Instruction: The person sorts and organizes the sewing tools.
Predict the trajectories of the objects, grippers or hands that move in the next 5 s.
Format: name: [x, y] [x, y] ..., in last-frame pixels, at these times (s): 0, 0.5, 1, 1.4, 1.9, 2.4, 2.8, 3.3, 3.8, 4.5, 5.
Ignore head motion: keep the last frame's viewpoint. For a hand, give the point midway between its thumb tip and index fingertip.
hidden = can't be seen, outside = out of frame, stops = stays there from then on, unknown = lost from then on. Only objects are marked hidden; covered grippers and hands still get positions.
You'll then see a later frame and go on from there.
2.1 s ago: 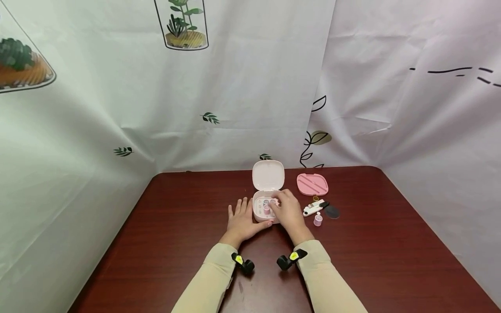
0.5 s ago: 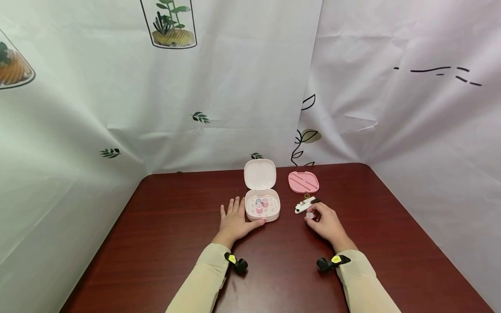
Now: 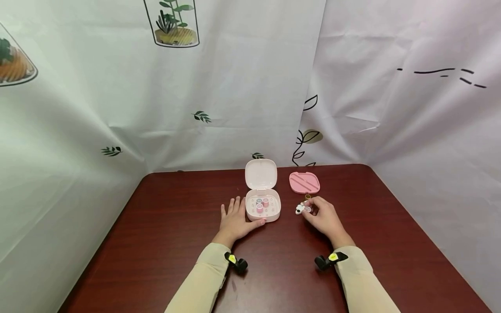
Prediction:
small pink thread spool: [308, 210] [295, 202] [279, 200] [271, 203] [269, 206] stops
right hand: [302, 212] [290, 203] [274, 202] [266, 205] [264, 209] [263, 209] [263, 209] [264, 201] [283, 176] [304, 180] [306, 180]

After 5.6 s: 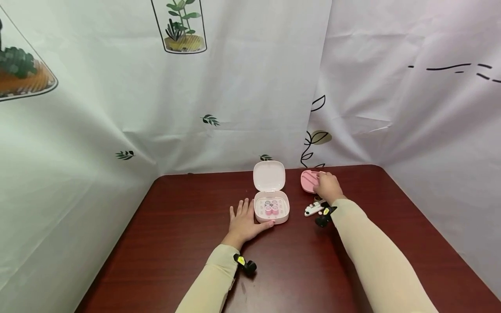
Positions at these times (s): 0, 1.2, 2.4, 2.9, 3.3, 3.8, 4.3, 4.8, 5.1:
pink insert tray: [311, 182] [305, 196] [290, 201] [278, 203] [271, 203] [268, 203] [267, 204] [268, 205] [271, 204]
right hand: [316, 182] [308, 197] [292, 202] [281, 204] [274, 204] [268, 205] [267, 206] [269, 201] [287, 200]

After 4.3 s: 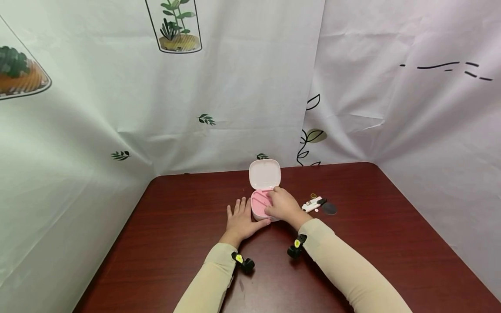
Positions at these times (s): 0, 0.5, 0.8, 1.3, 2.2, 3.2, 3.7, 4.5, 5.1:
white thread snips with dark cap: [314, 206] [314, 206] [314, 206] [311, 208] [309, 208] [305, 205] [299, 202] [275, 196] [264, 199]
right hand: [264, 205] [265, 199] [283, 198] [305, 206] [304, 210] [300, 204] [293, 202] [269, 196] [258, 198]

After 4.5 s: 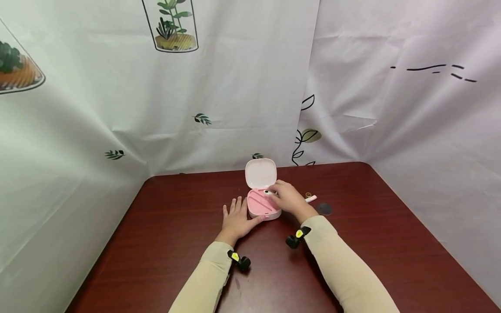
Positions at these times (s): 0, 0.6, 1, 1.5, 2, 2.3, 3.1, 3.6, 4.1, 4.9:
pink insert tray: [263, 202] [263, 202] [263, 202] [263, 202] [263, 202] [263, 202] [274, 199] [266, 201] [264, 204] [263, 206]
white thread snips with dark cap: [272, 193] [261, 196] [259, 195] [258, 195] [258, 193] [258, 193] [267, 203] stops
right hand: [265, 195] [254, 197] [253, 197] [252, 196] [251, 197] [251, 195] [287, 192] [278, 200] [276, 204] [306, 205]

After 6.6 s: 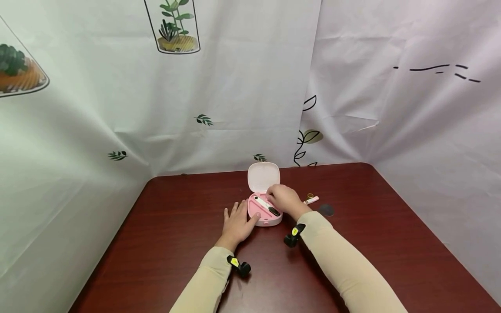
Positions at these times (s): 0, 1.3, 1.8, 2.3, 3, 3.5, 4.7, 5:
small white needle threader: [302, 206] [302, 206] [302, 206] hidden hidden [300, 204] [275, 194] [269, 196]
right hand: [265, 199] [263, 198] [262, 196] [276, 183] [300, 207] [302, 208] [273, 194] [267, 198]

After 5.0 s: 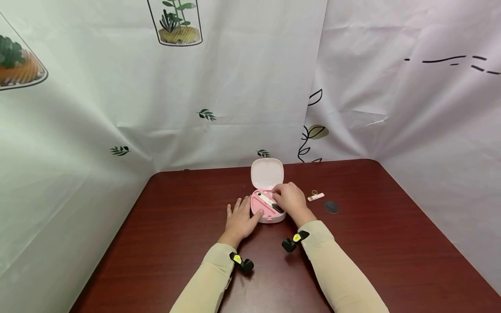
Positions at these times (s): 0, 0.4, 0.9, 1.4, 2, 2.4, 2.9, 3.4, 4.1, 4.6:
dark gray round disc: [331, 207] [331, 207] [331, 207] [331, 207] [331, 207] [331, 207] [330, 206] [329, 204] [320, 191] [304, 184]
right hand: [270, 195] [268, 195] [267, 195] [267, 194] [308, 180] [328, 193] [327, 208] [328, 206] [321, 188] [303, 186]

